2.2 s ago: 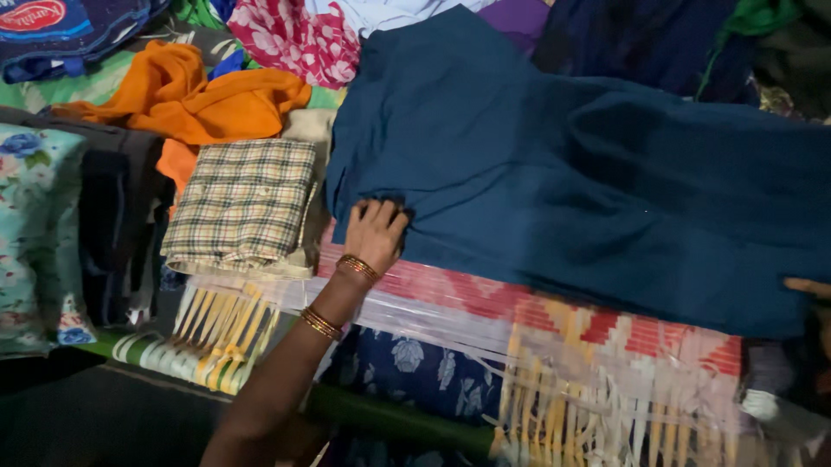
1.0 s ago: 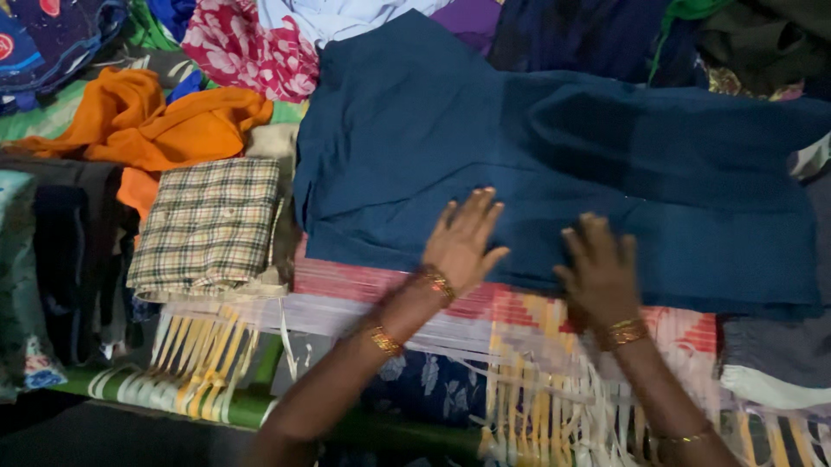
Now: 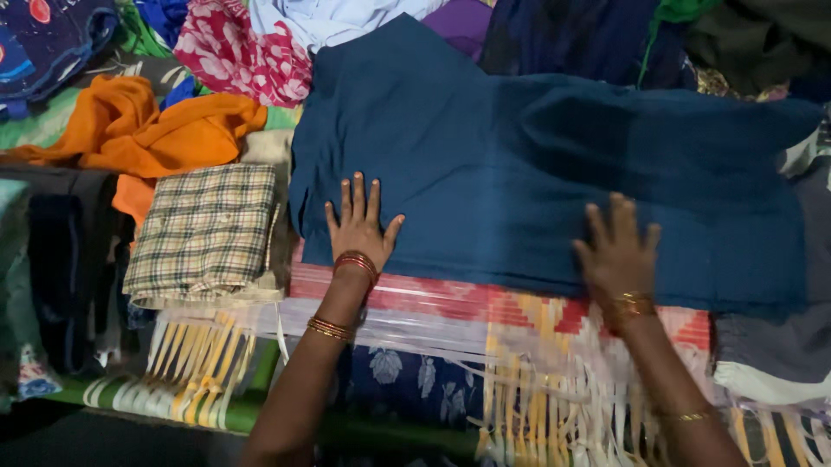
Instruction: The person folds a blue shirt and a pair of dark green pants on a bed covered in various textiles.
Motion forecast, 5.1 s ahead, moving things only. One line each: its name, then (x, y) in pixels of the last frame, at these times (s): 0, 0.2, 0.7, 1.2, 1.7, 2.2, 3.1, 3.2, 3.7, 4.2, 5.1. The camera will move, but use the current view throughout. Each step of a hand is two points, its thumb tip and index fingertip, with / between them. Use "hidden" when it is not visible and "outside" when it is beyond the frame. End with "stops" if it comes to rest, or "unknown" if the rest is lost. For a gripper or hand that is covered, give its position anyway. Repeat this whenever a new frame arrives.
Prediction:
dark teal blue shirt: (539, 184) (539, 184) (539, 184) (539, 184) (539, 184) (537, 197) (525, 207) (524, 207) (533, 228) stops
left hand: (401, 216)/(373, 178) (392, 213)/(371, 177) (520, 240)/(500, 194) (385, 186)/(349, 154) (368, 117)/(335, 94) (341, 113)/(345, 104) (357, 201)/(345, 201) (354, 198)/(343, 200) (319, 217)/(322, 207) (339, 185)/(318, 167) (366, 243)/(346, 233)
right hand: (577, 242)/(594, 203) (527, 227)/(534, 194) (529, 226)/(536, 198) (529, 228)/(537, 201) (530, 228)/(538, 201) (532, 230)/(542, 202) (736, 211)/(724, 218) (754, 210)/(731, 216) (786, 261)/(786, 268) (651, 273)/(669, 250) (638, 268)/(650, 253)

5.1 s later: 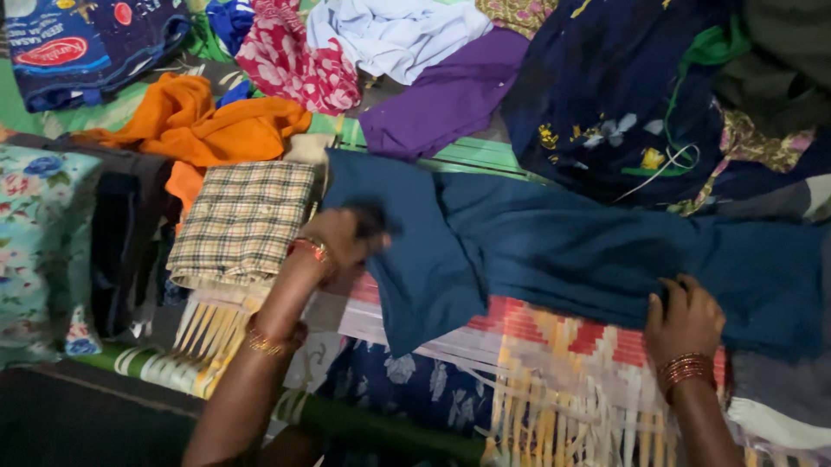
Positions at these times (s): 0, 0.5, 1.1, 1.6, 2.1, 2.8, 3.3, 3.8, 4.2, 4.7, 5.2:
dark teal blue shirt: (552, 246) (550, 249) (540, 243) (537, 229) (537, 229) (537, 229) (537, 229) (547, 218) (521, 239) (525, 248) (516, 255)
purple garment: (448, 97) (448, 97) (448, 97) (458, 94) (434, 50) (424, 80) stops
navy floral garment: (613, 99) (613, 99) (613, 99) (613, 99) (613, 99) (613, 99) (611, 70) (615, 87) stops
left hand: (388, 242)/(370, 231) (423, 233)/(435, 223) (377, 173)/(362, 174) (418, 144)/(375, 99) (408, 28)/(386, 1) (463, 209)/(443, 172) (457, 216)/(440, 178) (461, 211)/(444, 176) (456, 211)/(440, 176) (455, 208)/(440, 173) (454, 206)/(432, 170)
right hand: (653, 297)/(666, 284) (655, 299)/(668, 285) (654, 296)/(667, 288) (655, 303)/(669, 287) (644, 299)/(658, 281) (710, 208)/(752, 172) (723, 131)/(728, 129) (794, 175)/(800, 175) (730, 272)/(752, 278) (783, 276)/(827, 294) (806, 241)/outside

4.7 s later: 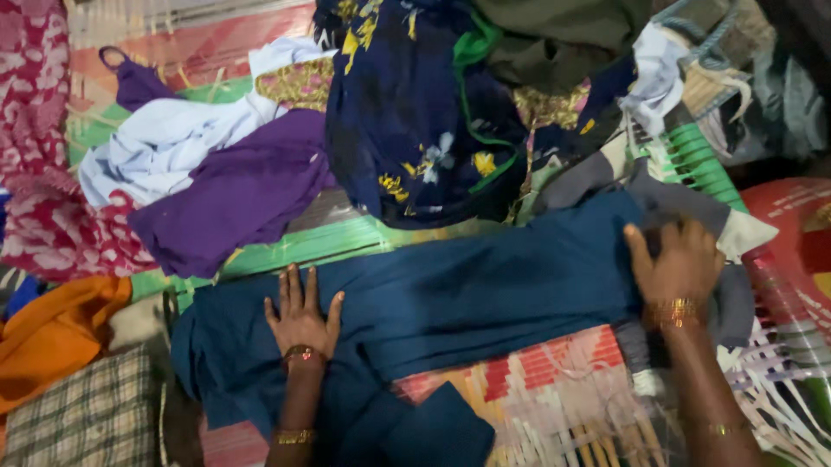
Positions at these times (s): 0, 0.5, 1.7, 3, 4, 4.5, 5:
dark teal blue shirt: (415, 314) (417, 314) (431, 306) (431, 306) (411, 314) (389, 321) (395, 317)
left hand: (339, 294)/(308, 266) (336, 294)/(298, 268) (428, 296)/(407, 264) (395, 290)/(370, 271) (219, 287)/(200, 295) (203, 283)/(179, 283) (316, 348)/(300, 324)
right hand: (630, 233)/(665, 233) (632, 193)/(659, 178) (453, 318)/(445, 292) (459, 271)/(455, 237) unknown

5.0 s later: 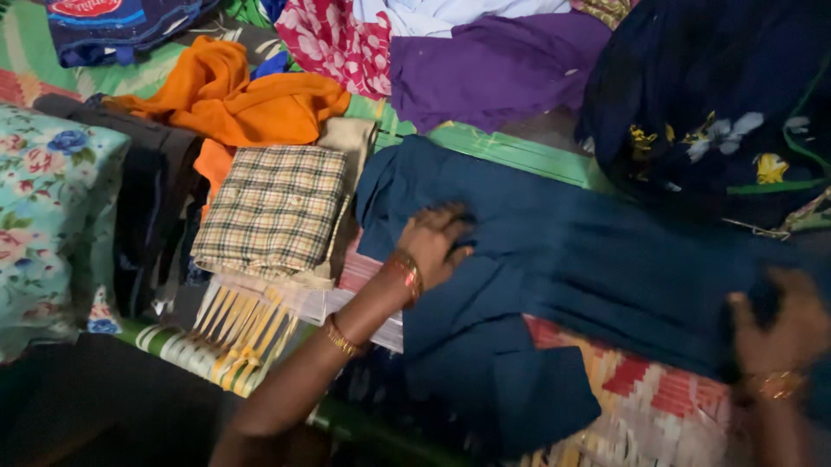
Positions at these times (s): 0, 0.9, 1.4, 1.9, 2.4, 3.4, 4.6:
dark teal blue shirt: (565, 266) (589, 279) (607, 273) (625, 285) (601, 267) (601, 267) (598, 255)
left hand: (466, 249)/(462, 221) (420, 190)/(425, 191) (438, 215)/(432, 185) (454, 180)/(450, 170) (554, 255)/(539, 208) (521, 227)/(501, 182) (458, 227)/(443, 197)
right hand: (731, 295)/(769, 280) (773, 359)/(779, 342) outside outside (753, 285)/(795, 268) (613, 259)/(647, 228) (816, 307)/outside

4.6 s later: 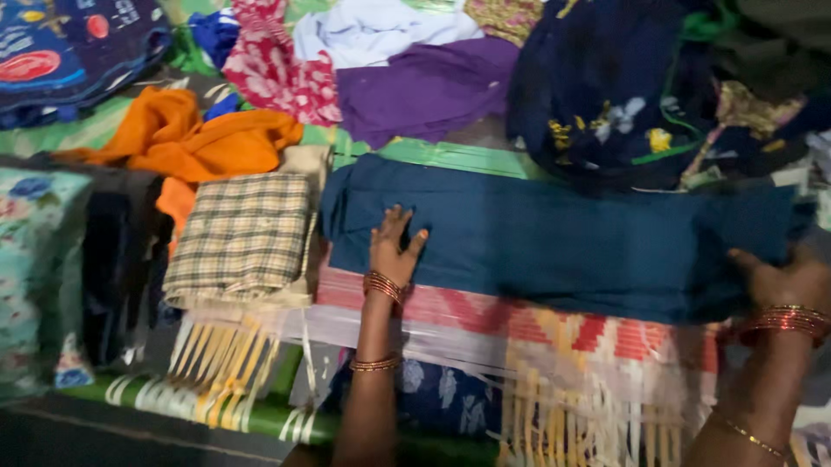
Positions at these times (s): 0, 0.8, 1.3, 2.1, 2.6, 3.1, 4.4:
dark teal blue shirt: (552, 244) (442, 228) (524, 250) (543, 252) stops
left hand: (425, 235)/(407, 210) (372, 227)/(358, 234) (449, 275)/(437, 268) (448, 258)/(429, 251) (465, 258)/(451, 242) (449, 249)/(435, 257) (441, 204)/(425, 203)
right hand: (731, 260)/(781, 269) (537, 250)/(555, 243) (649, 275)/(670, 259) (615, 274)/(629, 250) stops

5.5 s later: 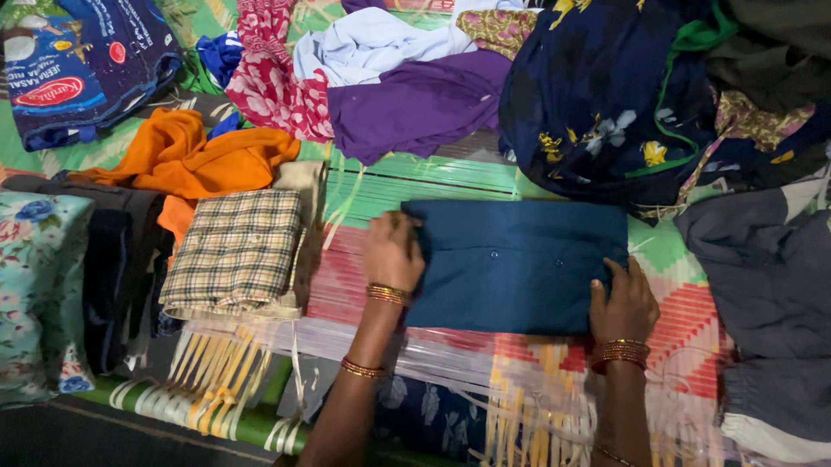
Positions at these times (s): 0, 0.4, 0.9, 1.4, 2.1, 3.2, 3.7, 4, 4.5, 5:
dark teal blue shirt: (515, 267) (515, 268) (515, 269) (506, 267) (506, 272) (513, 270) (508, 273) (513, 273) (570, 293) (568, 291)
left hand: (412, 242)/(418, 226) (446, 258)/(439, 248) (432, 243)/(418, 219) (503, 276)/(488, 228) (471, 249)/(444, 211) (409, 332)/(399, 326) (393, 315)/(396, 307) (411, 267)/(402, 263) (561, 342)/(565, 299) (578, 272)/(571, 233)
right hand: (595, 282)/(611, 260) (594, 282)/(610, 260) (588, 282)/(606, 259) (501, 266)/(511, 235) (589, 264)/(623, 239) (604, 289)/(642, 272) (600, 292)/(636, 274) (612, 297)/(643, 288) (685, 326)/(705, 314) (683, 326)/(691, 312)

